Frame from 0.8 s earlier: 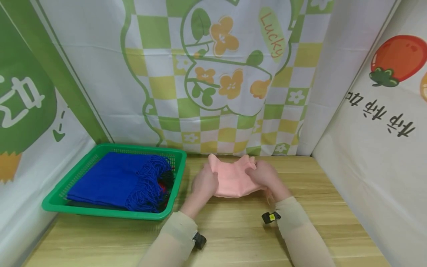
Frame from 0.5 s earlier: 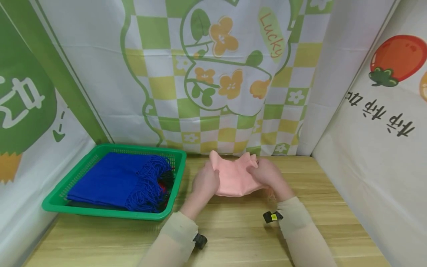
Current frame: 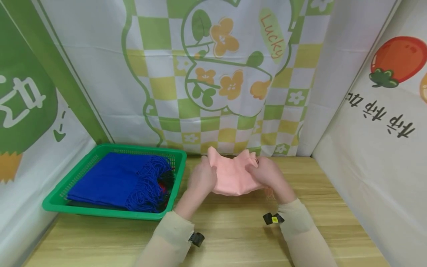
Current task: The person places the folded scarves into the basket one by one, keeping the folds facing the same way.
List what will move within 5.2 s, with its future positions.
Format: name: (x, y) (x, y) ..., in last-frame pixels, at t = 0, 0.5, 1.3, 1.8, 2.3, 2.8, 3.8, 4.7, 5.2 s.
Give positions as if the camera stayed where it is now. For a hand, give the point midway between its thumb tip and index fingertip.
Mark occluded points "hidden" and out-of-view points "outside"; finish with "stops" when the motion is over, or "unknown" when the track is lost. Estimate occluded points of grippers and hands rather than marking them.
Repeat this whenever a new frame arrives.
folded pink fringed scarf: (232, 174) (227, 174) (215, 174) (205, 173) (195, 171) (181, 170) (155, 169) (133, 169) (123, 170)
left hand: (205, 162) (200, 163) (187, 164) (177, 163) (166, 161) (153, 159) (127, 156) (104, 155) (94, 154)
right hand: (243, 165) (240, 165) (229, 166) (221, 166) (212, 165) (200, 163) (175, 162) (154, 165) (146, 168)

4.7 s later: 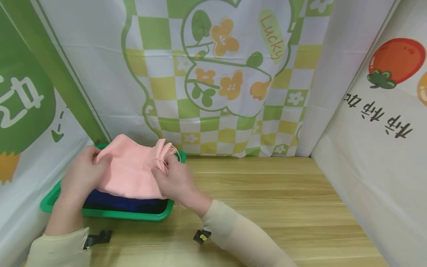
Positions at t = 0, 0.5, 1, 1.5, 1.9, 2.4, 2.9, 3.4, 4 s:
folded pink fringed scarf: (132, 170) (123, 170) (116, 170) (114, 171) (116, 175) (119, 177) stops
left hand: (103, 155) (93, 154) (86, 154) (83, 154) (86, 159) (86, 165) (84, 170) (85, 168) (91, 162)
right hand: (154, 166) (145, 169) (140, 170) (136, 169) (136, 172) (138, 176) (142, 176) (144, 179) (139, 168)

